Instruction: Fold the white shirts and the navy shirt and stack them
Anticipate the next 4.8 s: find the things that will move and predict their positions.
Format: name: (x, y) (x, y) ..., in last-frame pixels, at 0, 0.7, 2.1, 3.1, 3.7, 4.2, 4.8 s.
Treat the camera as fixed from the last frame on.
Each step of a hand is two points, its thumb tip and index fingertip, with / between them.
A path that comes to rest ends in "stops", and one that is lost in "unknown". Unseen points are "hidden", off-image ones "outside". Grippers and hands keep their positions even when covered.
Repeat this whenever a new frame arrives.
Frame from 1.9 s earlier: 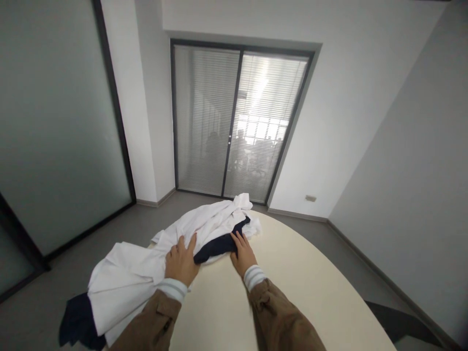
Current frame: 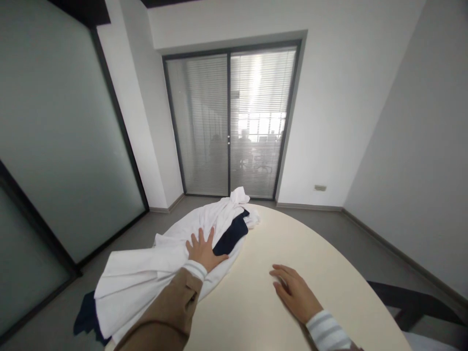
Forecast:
pile of white and navy shirts: (183, 253) (167, 273) (171, 291) stops
left hand: (225, 251)/(211, 225) (219, 247)/(217, 232) (259, 293)/(258, 269) (261, 299)/(261, 274) (261, 298)/(261, 273) (261, 299)/(260, 273) (260, 298)/(259, 267)
right hand: (276, 283)/(270, 275) (276, 284)/(272, 271) (278, 291)/(281, 268) unknown

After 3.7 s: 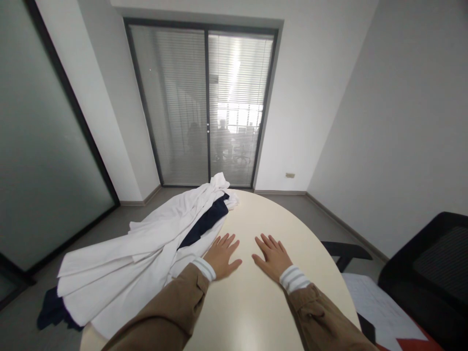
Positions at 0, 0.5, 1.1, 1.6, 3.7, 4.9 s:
white button-up shirt: hidden hidden hidden hidden (185, 197) (229, 266)

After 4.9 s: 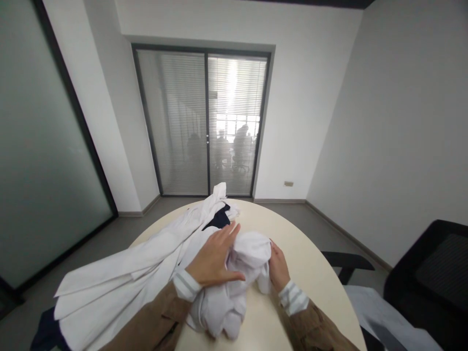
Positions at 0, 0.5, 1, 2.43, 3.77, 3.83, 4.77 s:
white button-up shirt: (230, 278) (228, 273) (231, 270) (233, 283) (234, 270) (231, 272) (236, 269)
left hand: (241, 270)/(239, 227) (222, 231)/(223, 225) (204, 226)/(203, 216) (209, 250)/(209, 244) (205, 235)/(207, 237) (202, 227)/(203, 231) (243, 307)/(241, 318)
right hand: (265, 241)/(257, 244) (249, 255)/(251, 236) (279, 238)/(272, 232) (270, 262)/(268, 264) (268, 274)/(260, 256) (271, 271)/(263, 253) (274, 258)/(275, 263)

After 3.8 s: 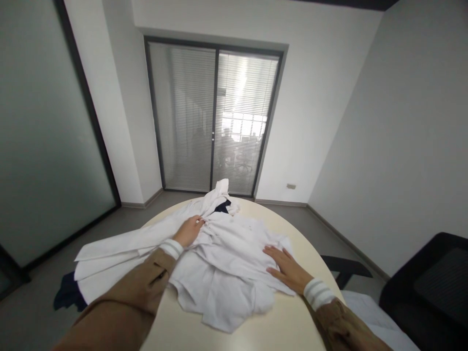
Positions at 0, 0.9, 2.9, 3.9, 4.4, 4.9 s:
white button-up shirt: (230, 266) (236, 264) (239, 287) (239, 264) (233, 263) (240, 267)
left hand: (205, 221)/(206, 225) (241, 299)/(238, 309) (214, 244)/(209, 231) (220, 241)/(219, 233) (202, 235)/(202, 231) (209, 232)/(211, 220)
right hand: (269, 269)/(263, 251) (273, 257)/(273, 261) (270, 261)/(272, 244) (235, 210)/(237, 213) (249, 212)/(247, 208) unknown

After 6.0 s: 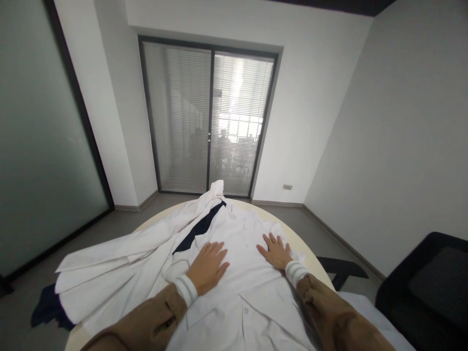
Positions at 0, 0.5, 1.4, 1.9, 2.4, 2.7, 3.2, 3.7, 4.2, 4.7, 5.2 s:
white button-up shirt: (241, 281) (243, 288) (243, 292) (238, 292) (237, 295) (238, 297) (240, 293) (237, 289) (234, 279) (237, 276) (244, 276)
left hand: (228, 268)/(230, 256) outside (202, 271)/(202, 262) (189, 296)/(190, 280) (180, 294)/(187, 281) (196, 260)/(193, 251) (206, 247)/(207, 240) (201, 242)/(202, 240) (204, 243)/(207, 239) (206, 259)/(205, 256) (215, 273)/(219, 255)
right hand: (257, 246)/(264, 236) (262, 258)/(268, 244) (268, 264)/(267, 245) (257, 302)/(248, 267) (257, 298)/(247, 269) (259, 304)/(249, 271) (257, 298)/(247, 269) (241, 243)/(243, 239) (219, 209)/(223, 214) (224, 210)/(227, 204) unknown

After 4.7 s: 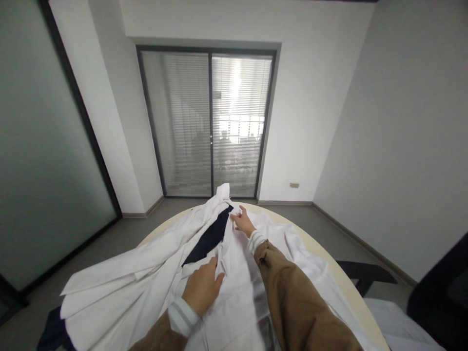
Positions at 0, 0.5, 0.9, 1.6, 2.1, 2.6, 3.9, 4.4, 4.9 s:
white button-up shirt: (252, 291) (261, 294) (268, 288) (272, 293) (274, 298) (270, 298) (263, 283) (264, 281) (271, 288)
left hand: (218, 274)/(216, 269) (229, 291)/(231, 269) (264, 350)/(267, 311) outside outside outside (252, 340)/(258, 298) (245, 318)/(262, 302) (253, 344)/(265, 298)

